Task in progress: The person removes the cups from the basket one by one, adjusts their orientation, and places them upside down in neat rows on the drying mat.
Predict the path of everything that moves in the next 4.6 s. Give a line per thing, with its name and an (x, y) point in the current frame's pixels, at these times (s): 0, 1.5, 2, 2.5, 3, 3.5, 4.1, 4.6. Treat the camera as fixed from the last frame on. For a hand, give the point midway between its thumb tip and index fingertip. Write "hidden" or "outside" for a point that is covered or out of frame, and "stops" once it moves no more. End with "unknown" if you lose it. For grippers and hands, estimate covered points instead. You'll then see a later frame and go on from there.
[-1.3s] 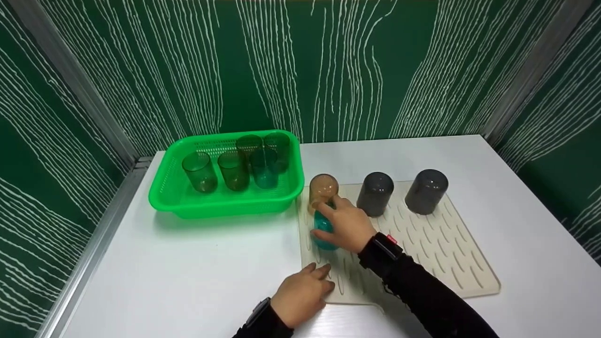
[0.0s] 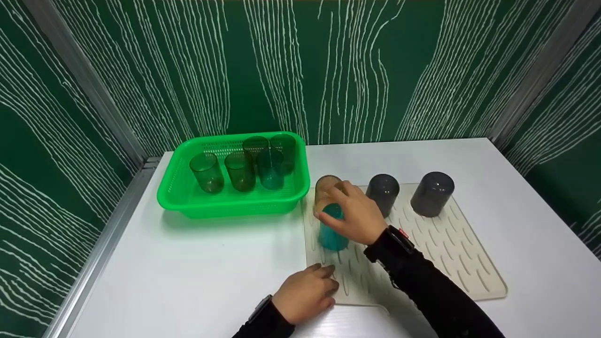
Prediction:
teal translucent cup: (270, 170) (270, 170) (270, 170) (273, 176) (274, 181) (272, 176) (279, 170) (307, 180)
left hand: (344, 294) (286, 170) (289, 173) (277, 178) (280, 173) (272, 169) (276, 173) (299, 190)
right hand: (332, 201) (308, 180) (298, 189) (299, 199) (297, 199) (298, 190) (309, 161) (325, 159)

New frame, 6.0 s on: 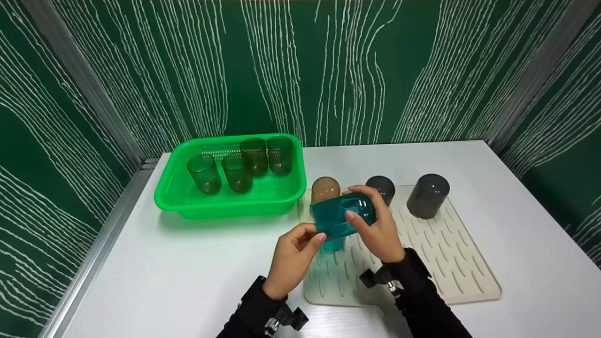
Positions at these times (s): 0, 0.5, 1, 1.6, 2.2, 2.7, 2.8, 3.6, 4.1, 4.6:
teal translucent cup: (344, 215) (348, 214) (377, 201) (383, 212) (381, 227) (382, 229) (382, 229) (381, 229) (383, 228) (385, 226)
left hand: (338, 232) (339, 235) (353, 273) (343, 290) (340, 296) unknown
right hand: (360, 199) (366, 198) (394, 186) (392, 196) (384, 211) (384, 216) (383, 216) (382, 213) (386, 206) (372, 190)

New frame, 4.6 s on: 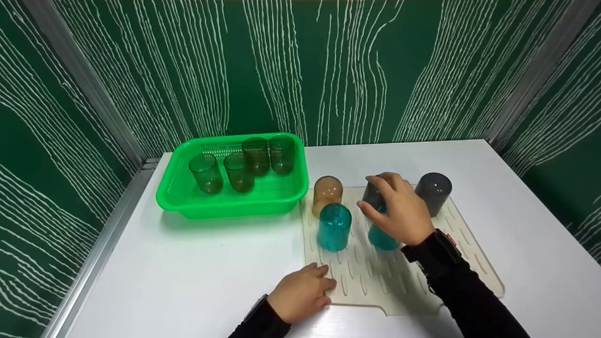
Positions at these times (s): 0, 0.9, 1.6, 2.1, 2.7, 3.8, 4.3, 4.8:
amber translucent cup: (239, 173) (239, 173) (239, 173) (236, 167) (242, 175) (252, 169) (270, 169) (297, 177)
left hand: (344, 291) (281, 184) (260, 168) (261, 173) (253, 179) (256, 168) (268, 171) (291, 185)
right hand: (375, 189) (312, 165) (293, 174) (293, 183) (300, 182) (302, 174) (313, 150) (328, 147)

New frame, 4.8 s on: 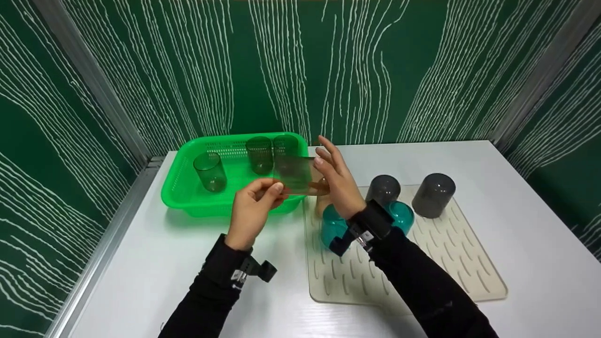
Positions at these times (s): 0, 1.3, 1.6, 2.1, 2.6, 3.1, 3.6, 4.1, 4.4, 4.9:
amber translucent cup: (301, 176) (338, 204) (355, 204) (416, 193) (455, 194) (454, 211) (446, 224) stops
left hand: (294, 184) (333, 220) (341, 226) (358, 259) (344, 272) (343, 283) stops
right hand: (332, 146) (355, 186) (374, 185) (433, 172) (470, 173) (463, 191) (452, 207) stops

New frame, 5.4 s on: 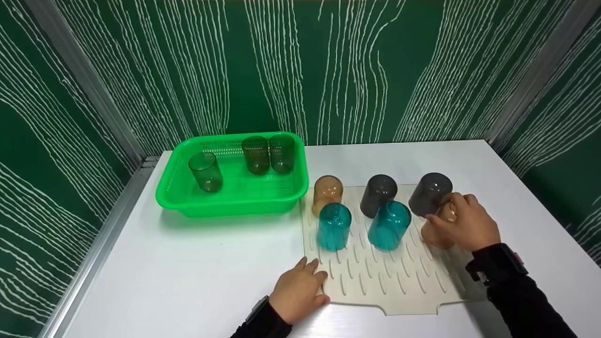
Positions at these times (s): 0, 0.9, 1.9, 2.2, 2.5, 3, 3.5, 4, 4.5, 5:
pink translucent cup: (206, 172) (206, 172) (206, 172) (206, 172) (206, 172) (206, 172) (204, 169) (209, 174) (218, 178) (234, 171)
left hand: (338, 286) (338, 284) (285, 201) (268, 178) (254, 167) (238, 169) (231, 172) (224, 181) (232, 179) (241, 170)
right hand: (450, 207) (430, 181) (329, 163) (306, 159) (293, 162) (285, 174) (296, 177) (300, 177) (301, 176) (301, 171)

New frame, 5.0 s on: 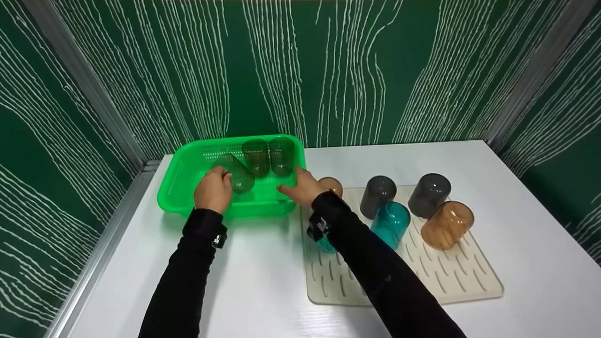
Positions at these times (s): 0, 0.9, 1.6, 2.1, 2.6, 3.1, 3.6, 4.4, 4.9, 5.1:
pink translucent cup: (234, 174) (283, 166) (322, 178) (353, 195) (362, 228) (348, 257) (342, 265) stops
left hand: (242, 173) (279, 173) (317, 198) (336, 221) (336, 253) (331, 273) (328, 278) stops
right hand: (301, 173) (312, 148) (345, 157) (372, 173) (366, 209) (351, 242) (342, 251) (337, 255) stops

